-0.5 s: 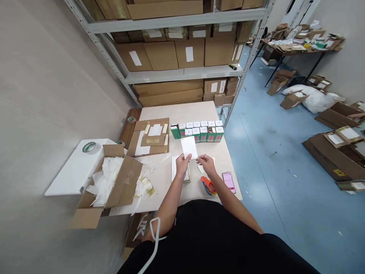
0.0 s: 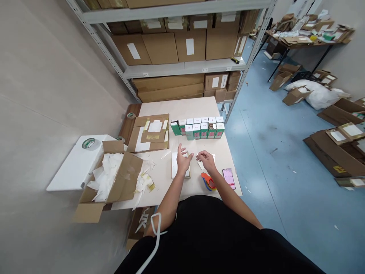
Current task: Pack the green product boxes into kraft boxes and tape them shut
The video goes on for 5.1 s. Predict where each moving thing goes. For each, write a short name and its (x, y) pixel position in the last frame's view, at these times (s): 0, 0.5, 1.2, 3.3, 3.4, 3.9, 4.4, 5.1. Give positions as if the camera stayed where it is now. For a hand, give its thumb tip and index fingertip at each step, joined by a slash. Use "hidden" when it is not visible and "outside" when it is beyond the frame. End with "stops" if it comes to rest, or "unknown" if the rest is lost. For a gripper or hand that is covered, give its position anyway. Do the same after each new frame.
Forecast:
white adhesive label: (191, 151) (196, 154) (198, 154) outside outside (67, 247) (153, 180) (180, 161)
left hand: (194, 153)/(187, 146) (194, 150)/(197, 155) (196, 154)/(197, 155) outside outside (75, 257)/(73, 251) (157, 197)/(148, 184) (191, 174)/(182, 164)
right hand: (198, 155)/(198, 156) (198, 154)/(199, 156) (199, 155)/(202, 156) (80, 272)/(87, 265) (79, 270)/(87, 263) (67, 253)/(82, 249) (152, 189)/(157, 191) (199, 172)/(203, 170)

